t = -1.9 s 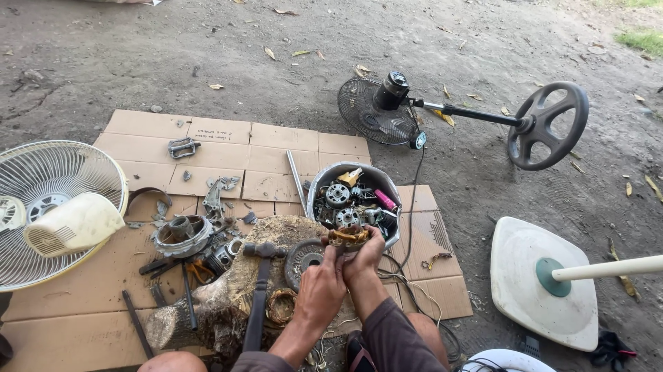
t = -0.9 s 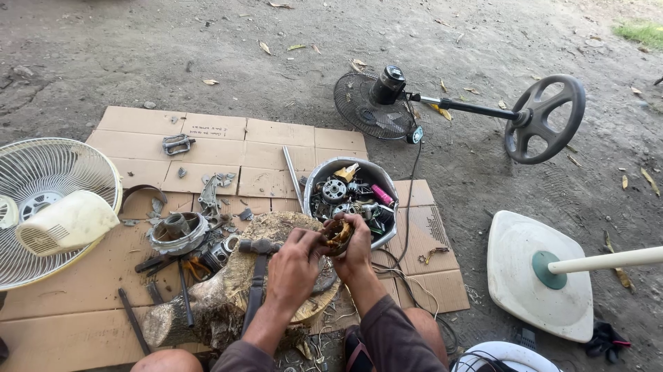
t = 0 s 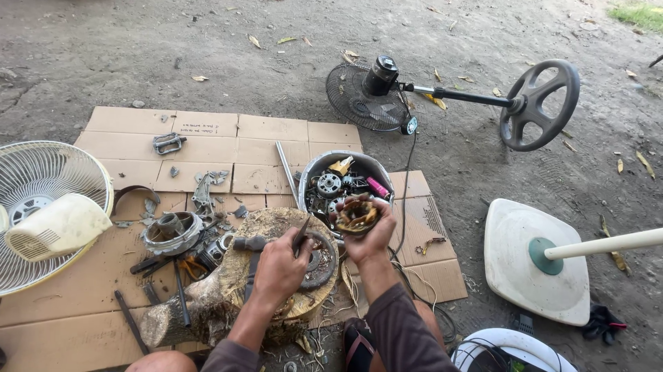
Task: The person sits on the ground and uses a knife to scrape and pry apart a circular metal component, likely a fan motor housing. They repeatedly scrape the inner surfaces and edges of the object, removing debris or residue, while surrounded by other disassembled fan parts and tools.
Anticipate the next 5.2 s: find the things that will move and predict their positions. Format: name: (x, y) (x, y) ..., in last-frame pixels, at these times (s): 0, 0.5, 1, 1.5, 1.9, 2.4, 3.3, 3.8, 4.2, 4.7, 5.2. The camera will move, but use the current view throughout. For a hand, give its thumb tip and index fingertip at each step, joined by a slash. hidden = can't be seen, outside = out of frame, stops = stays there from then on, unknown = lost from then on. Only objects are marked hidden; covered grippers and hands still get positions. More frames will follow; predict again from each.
round motor stator with copper windings: (355, 217) (383, 211) (344, 218) (343, 215) (340, 224) (339, 220) (343, 225) (342, 227) (339, 224) (346, 226) (334, 225)
large steel knife: (284, 258) (281, 260) (294, 260) (296, 270) (295, 269) (312, 287) (316, 290) (320, 283) (312, 293) (321, 284) (312, 291)
left hand: (314, 243)/(313, 247) (310, 234)/(303, 231) (320, 232)/(322, 244) (314, 231)/(316, 238) (313, 239)/(319, 239) (331, 253)/(336, 252) (331, 253)/(332, 253) (333, 250)/(334, 255) (325, 249)/(334, 260) (334, 247)/(333, 243) (331, 248)/(335, 255)
right hand: (379, 199)/(366, 196) (406, 199)/(391, 194) (368, 202)/(350, 196) (370, 198)/(349, 184) (361, 210)/(344, 197) (372, 200)/(354, 193) (358, 210)/(351, 203) (360, 218)/(351, 210) (361, 210)/(350, 208) (363, 213)/(356, 207) (351, 209)/(344, 203)

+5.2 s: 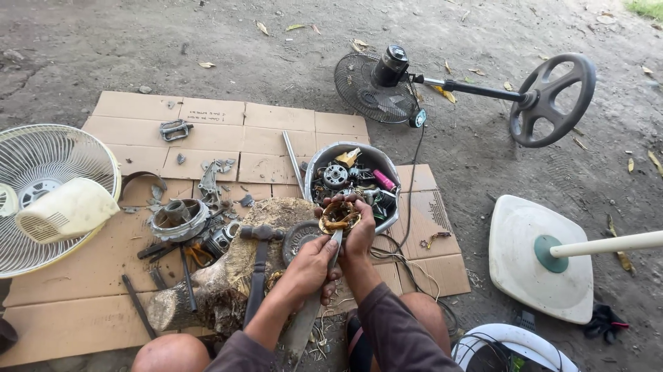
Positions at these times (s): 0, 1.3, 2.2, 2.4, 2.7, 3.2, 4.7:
right hand: (357, 204)/(350, 197) (348, 211)/(352, 197) (356, 213)/(360, 203) (359, 210)/(358, 201) (348, 204)/(341, 189) (341, 218)/(346, 204) (355, 211)/(358, 187)

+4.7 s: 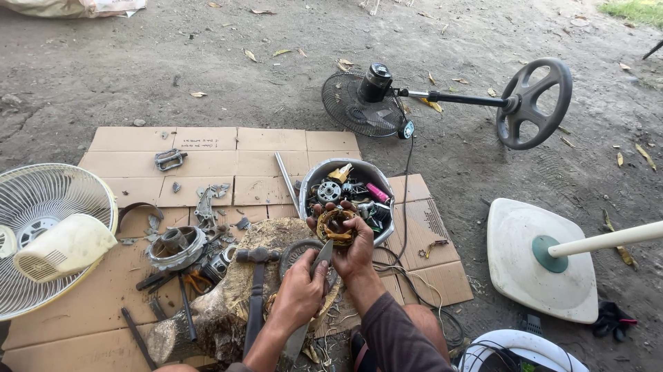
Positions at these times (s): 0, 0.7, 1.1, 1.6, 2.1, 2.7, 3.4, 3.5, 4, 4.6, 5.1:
left hand: (325, 266)/(331, 258) (322, 270)/(323, 257) (333, 265)/(332, 262) (322, 261)/(325, 256) (328, 267)/(332, 255) (335, 266)/(335, 261) (324, 262)/(320, 251) (324, 266)/(327, 259) (321, 271)/(317, 261) (327, 268)/(324, 265) (329, 264)/(325, 260)
right hand: (345, 224)/(346, 201) (349, 229)/(350, 210) (357, 225)/(353, 211) (339, 222)/(345, 209) (345, 230)/(344, 216) (346, 234)/(341, 220) (338, 220)/(338, 210) (336, 223)/(340, 215) (339, 230)/(344, 219) (345, 231)/(348, 220) (346, 232)/(343, 228)

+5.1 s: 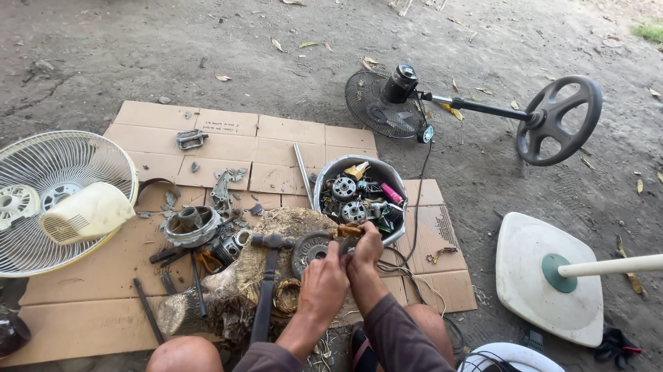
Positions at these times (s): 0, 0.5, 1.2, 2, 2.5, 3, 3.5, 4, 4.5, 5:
round motor stator with copper windings: (350, 234) (350, 229) (384, 218) (385, 220) (362, 220) (356, 219) (354, 224) (358, 225) (359, 223) (361, 219)
large steel knife: (327, 280) (300, 262) (292, 260) (282, 247) (315, 264) (329, 285) (318, 283) (321, 283) (323, 289) (322, 290)
left hand: (344, 258)/(340, 254) (330, 249)/(327, 235) (317, 251)/(311, 253) (302, 222)/(306, 223) (334, 243)/(340, 246) (348, 253)/(357, 256) (338, 255)/(344, 253) (341, 258)/(344, 257) (346, 267)/(349, 275) (343, 265)/(346, 269)
right hand: (363, 228)/(360, 225) (362, 221)/(361, 212) (398, 211)/(398, 204) (401, 212)/(400, 205) (379, 205)/(371, 197) (375, 207)/(371, 199) (370, 205)/(354, 195) (374, 211)/(364, 201) (374, 209)/(362, 194) (381, 210)/(365, 192)

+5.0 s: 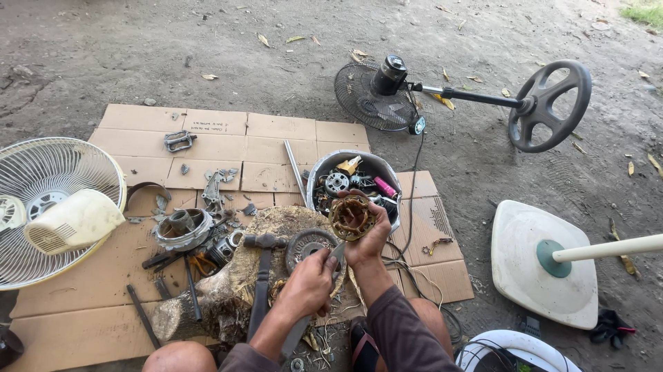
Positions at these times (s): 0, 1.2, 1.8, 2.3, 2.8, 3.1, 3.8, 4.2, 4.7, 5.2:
round motor stator with copper windings: (351, 216) (347, 225) (335, 232) (341, 227) (342, 226) (343, 223) (373, 214) (396, 216) (386, 211) (364, 218)
large steel knife: (314, 289) (314, 279) (298, 264) (297, 262) (303, 265) (302, 266) (279, 269) (288, 269) (277, 260) (321, 284)
left hand: (334, 264)/(338, 267) (332, 251)/(337, 257) (324, 241)/(325, 233) (325, 232)/(322, 231) (326, 237)/(328, 244) (324, 239)/(326, 237) (306, 251)/(302, 255) (313, 261)/(308, 259) (293, 239)/(288, 228) (339, 259)/(344, 252)
right hand: (370, 205)/(354, 188) (359, 212)/(352, 202) (339, 218)/(331, 206) (346, 212)/(342, 201) (345, 211)/(345, 201) (342, 210)/(341, 200) (384, 199)/(382, 192) (413, 203)/(409, 198) (410, 197)/(396, 197) (382, 201)/(359, 191)

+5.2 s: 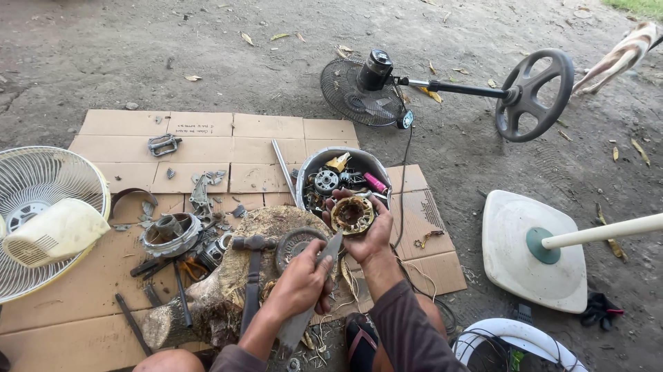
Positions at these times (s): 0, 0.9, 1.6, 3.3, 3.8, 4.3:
round motor stator with copper windings: (352, 215) (336, 214) (336, 222) (323, 220) (336, 222) (331, 221)
large steel knife: (312, 283) (311, 282) (315, 284) hidden hidden (326, 251)
right hand: (370, 197)/(346, 188) (354, 198)/(336, 186) (351, 210)/(343, 199) (335, 208)/(327, 198) (348, 214)/(344, 200) (346, 213)/(338, 199)

